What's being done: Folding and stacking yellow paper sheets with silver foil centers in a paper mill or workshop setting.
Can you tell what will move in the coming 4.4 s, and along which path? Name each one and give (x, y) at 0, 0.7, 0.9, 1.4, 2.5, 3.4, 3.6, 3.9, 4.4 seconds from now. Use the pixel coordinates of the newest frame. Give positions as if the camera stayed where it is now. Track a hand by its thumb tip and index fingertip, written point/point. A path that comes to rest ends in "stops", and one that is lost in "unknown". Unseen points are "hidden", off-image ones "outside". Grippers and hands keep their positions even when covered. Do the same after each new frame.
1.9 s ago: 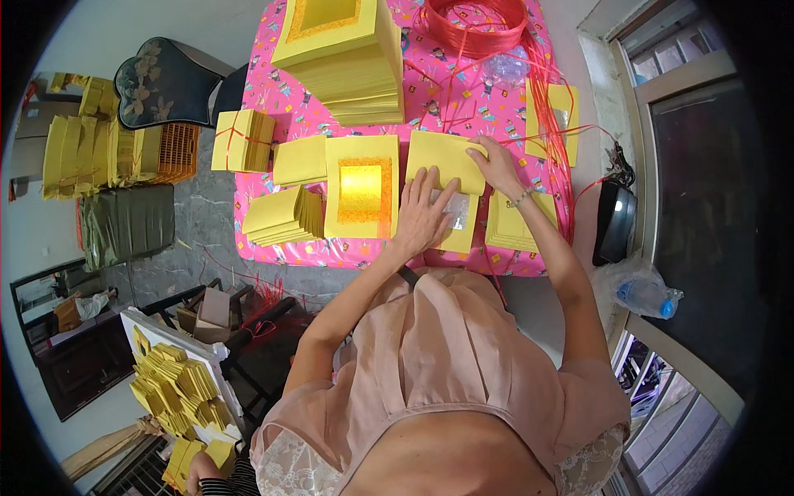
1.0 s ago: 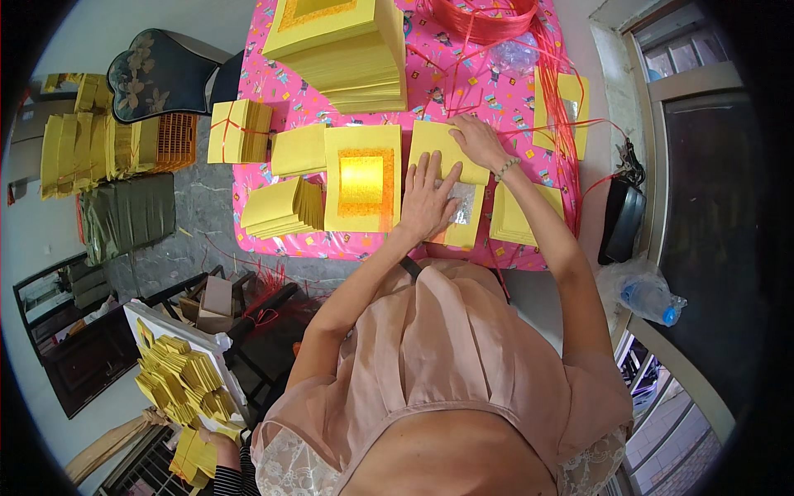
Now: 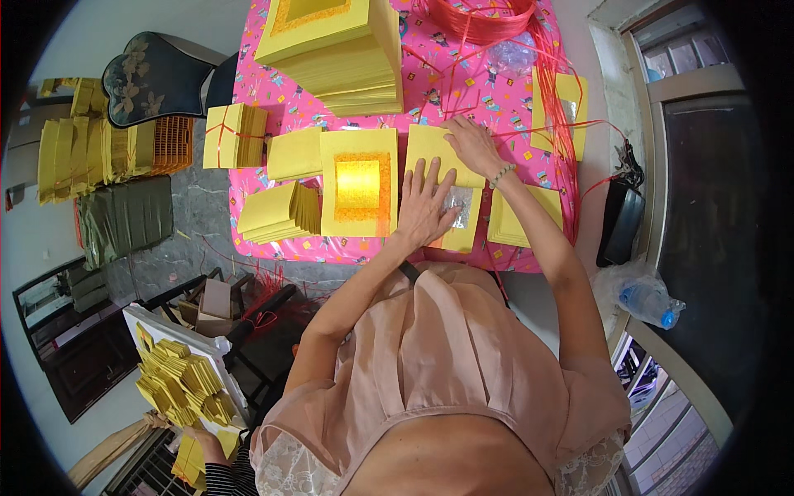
folded yellow paper sheet: (445, 156) (446, 156) (446, 158) (446, 159) (445, 157) (484, 161) (526, 190) (522, 207) (519, 208)
left hand: (457, 211)/(454, 170) (456, 221)/(450, 176) (457, 223)/(451, 175) (458, 231)/(452, 175) (432, 216)/(421, 169) (465, 164)/(440, 138) (502, 193)/(492, 165) (502, 213)/(498, 191) (494, 217)/(487, 196)
right hand: (448, 140)/(446, 128) (457, 190)/(454, 164) (466, 210)/(461, 181) (460, 217)/(457, 183) (458, 206)/(455, 178) (520, 201)/(520, 187) (546, 228)/(548, 215) (537, 242)/(540, 233) (544, 232)/(551, 222)

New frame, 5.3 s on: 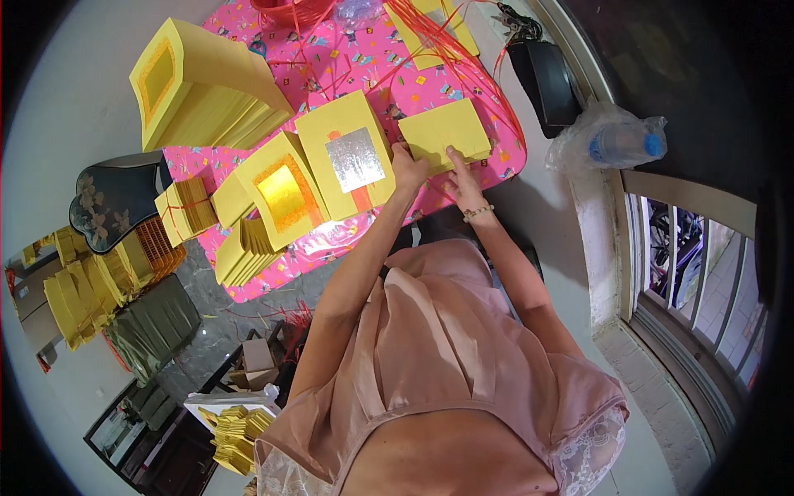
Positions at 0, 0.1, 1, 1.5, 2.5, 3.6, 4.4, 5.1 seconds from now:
stack of folded yellow papers: (444, 135) (445, 134) (449, 117) (327, 157) (339, 168) (350, 159) (353, 157) (355, 153)
left hand: (422, 158)/(407, 145) (425, 157)/(410, 144) (426, 164)/(398, 140) (351, 189)/(297, 136) (358, 195)/(323, 153) (345, 152)/(332, 150) (347, 154)/(330, 142) (349, 151)/(316, 144)
right hand: (447, 150)/(450, 155) (447, 151)/(452, 154) (447, 145)/(474, 120) (368, 179)/(354, 125) (373, 191)/(350, 120) (361, 133)/(370, 112) (376, 136)/(387, 116) (377, 136)/(390, 108)

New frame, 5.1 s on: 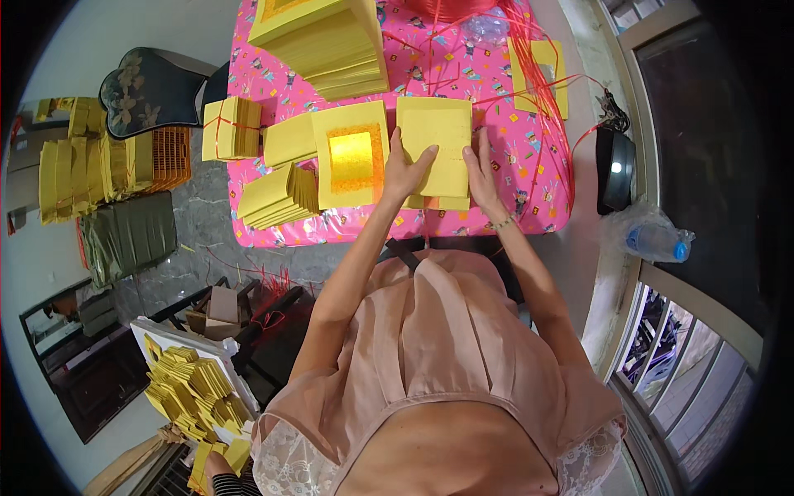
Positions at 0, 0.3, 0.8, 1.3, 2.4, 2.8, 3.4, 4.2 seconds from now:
stack of folded yellow papers: (278, 196) (278, 196) (278, 196) (284, 197) (281, 162) (396, 140) (424, 138) (435, 136)
left hand: (432, 149)/(399, 129) (442, 149)/(403, 129) (311, 178)/(284, 185) (275, 196)/(285, 198) (255, 179)/(276, 156) (371, 143)/(389, 133) (410, 138)/(419, 133) (425, 138)/(428, 131)
right hand: (467, 149)/(482, 130) (446, 158)/(444, 126) (451, 163)/(442, 134) unknown

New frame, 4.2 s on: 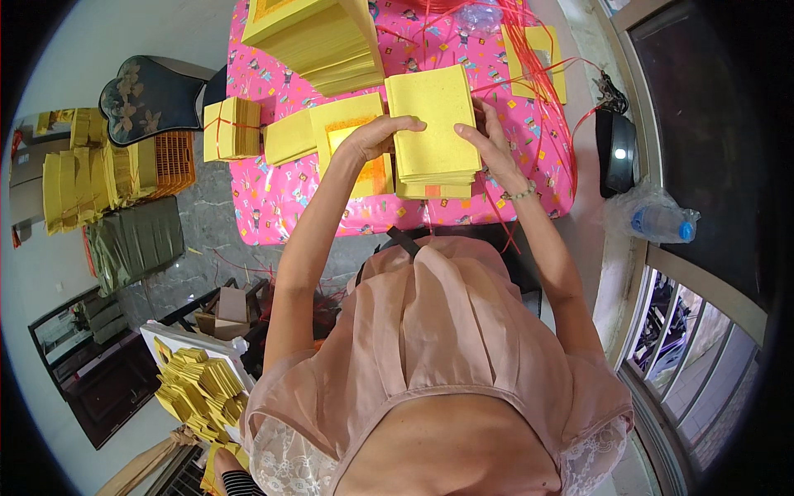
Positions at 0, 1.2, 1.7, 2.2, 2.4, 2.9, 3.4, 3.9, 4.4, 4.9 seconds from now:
stack of folded yellow papers: (433, 124) (431, 126) (435, 124) (416, 129) (419, 129) (428, 128) stops
left hand: (423, 126)/(427, 120) (403, 117)/(383, 90) (398, 111)/(392, 87) unknown
right hand: (455, 125)/(470, 100) (455, 129)/(472, 94) (467, 126)/(469, 96) (479, 123)/(464, 107) unknown

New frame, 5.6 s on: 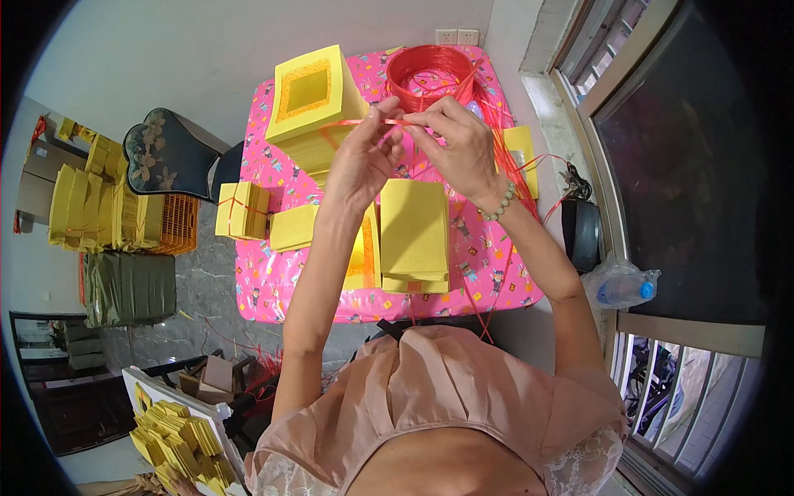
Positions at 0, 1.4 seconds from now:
red plastic string: (399, 122) (360, 155)
left hand: (365, 106)/(393, 105) (320, 164)/(352, 151)
right hand: (414, 128)/(413, 122) (387, 139)/(368, 142)

